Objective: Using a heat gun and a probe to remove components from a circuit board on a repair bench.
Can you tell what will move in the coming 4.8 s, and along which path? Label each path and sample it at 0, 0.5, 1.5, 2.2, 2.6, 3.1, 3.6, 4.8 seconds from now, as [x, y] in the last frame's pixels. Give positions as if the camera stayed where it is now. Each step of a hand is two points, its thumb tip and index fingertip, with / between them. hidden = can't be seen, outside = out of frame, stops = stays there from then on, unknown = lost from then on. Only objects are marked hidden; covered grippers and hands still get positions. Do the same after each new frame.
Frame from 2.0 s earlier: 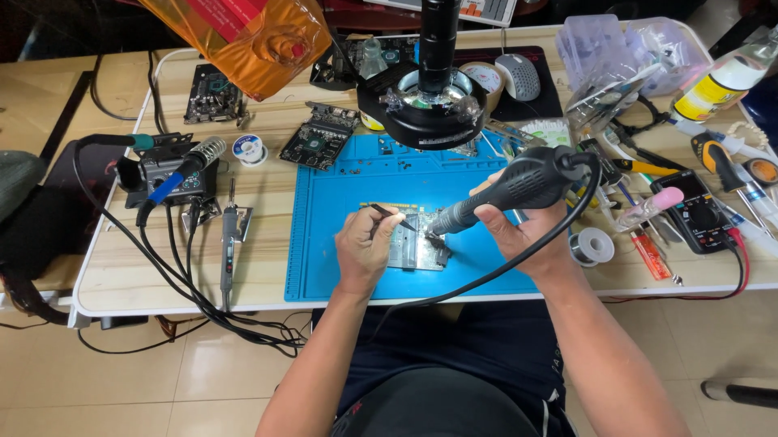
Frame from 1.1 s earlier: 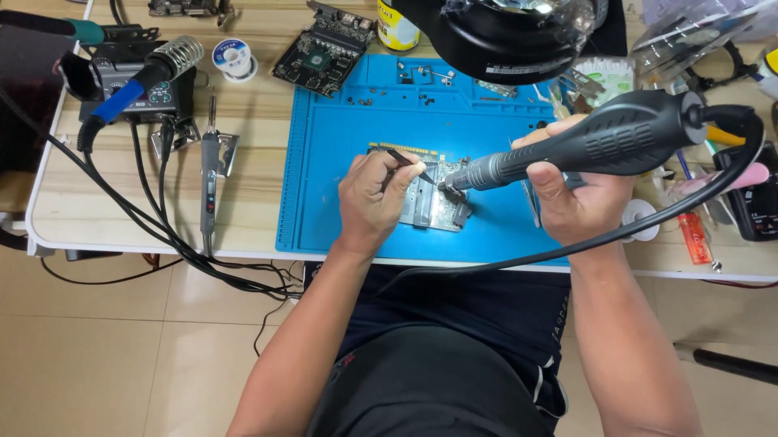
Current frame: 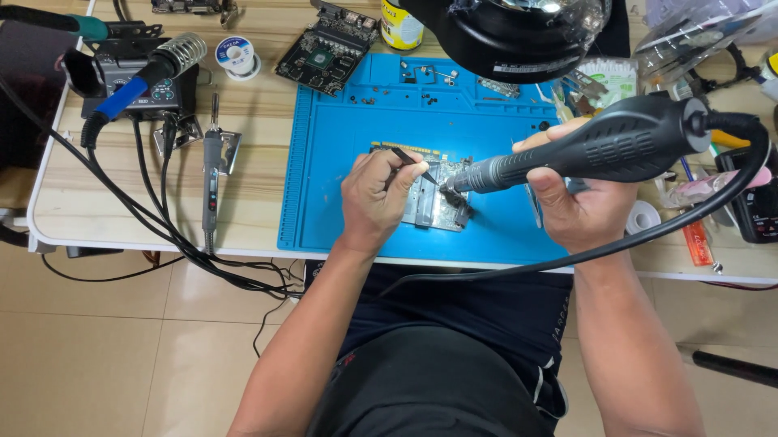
black hot air gun: [583, 149] [580, 151] [568, 168] stops
right hand: [535, 175]/[548, 135] [533, 175]/[538, 141] [506, 189]/[533, 149] [503, 188]/[533, 147] [507, 182]/[533, 146] [507, 186]/[532, 147] [508, 192]/[530, 155] [516, 181]/[533, 147]

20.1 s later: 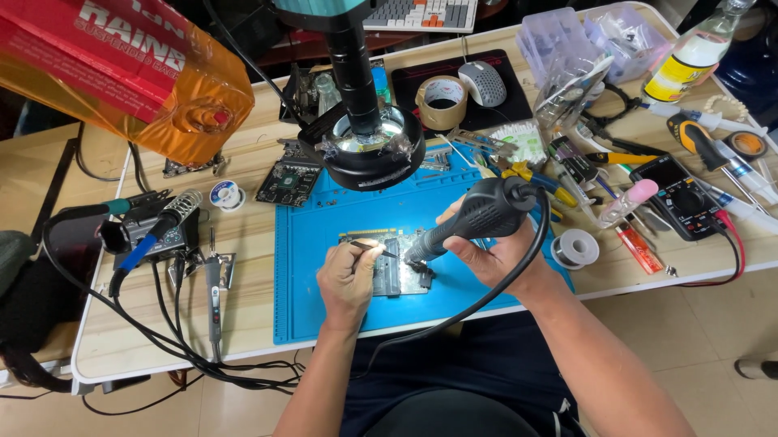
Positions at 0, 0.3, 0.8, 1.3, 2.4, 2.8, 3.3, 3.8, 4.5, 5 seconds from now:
black hot air gun: [468, 221] [468, 222] [469, 221] [468, 220] [486, 220] stops
left hand: [379, 246]/[377, 246] [379, 246]/[377, 245] [381, 246]/[377, 246] [380, 247]/[378, 246] [390, 253]/[387, 253] stops

